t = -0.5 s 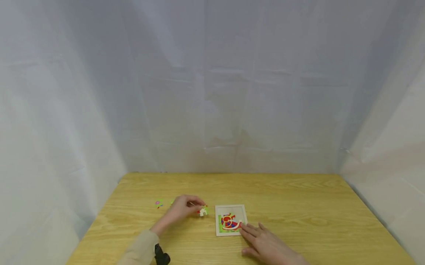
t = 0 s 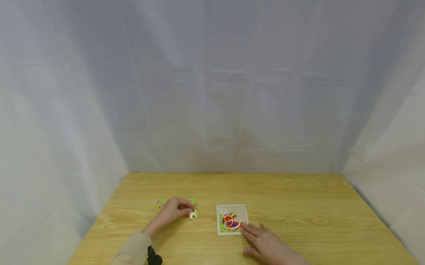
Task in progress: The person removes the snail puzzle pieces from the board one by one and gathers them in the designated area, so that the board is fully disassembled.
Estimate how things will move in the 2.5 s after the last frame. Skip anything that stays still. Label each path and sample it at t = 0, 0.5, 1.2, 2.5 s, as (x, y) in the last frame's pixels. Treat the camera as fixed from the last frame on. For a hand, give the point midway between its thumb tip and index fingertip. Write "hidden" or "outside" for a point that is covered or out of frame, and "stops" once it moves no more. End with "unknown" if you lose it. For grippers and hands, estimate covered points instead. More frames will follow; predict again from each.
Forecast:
left hand: (189, 207) (190, 210) (189, 198) (221, 203)

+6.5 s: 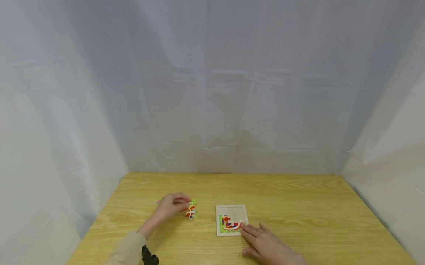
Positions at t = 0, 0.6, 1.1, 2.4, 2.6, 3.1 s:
red, yellow and purple puzzle piece: (191, 210) (180, 216) (175, 216) stops
left hand: (186, 201) (175, 208) (173, 209) (195, 195) (201, 196) (215, 205)

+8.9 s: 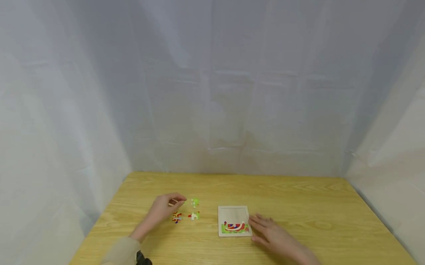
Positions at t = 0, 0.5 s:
left hand: (180, 198) (211, 201)

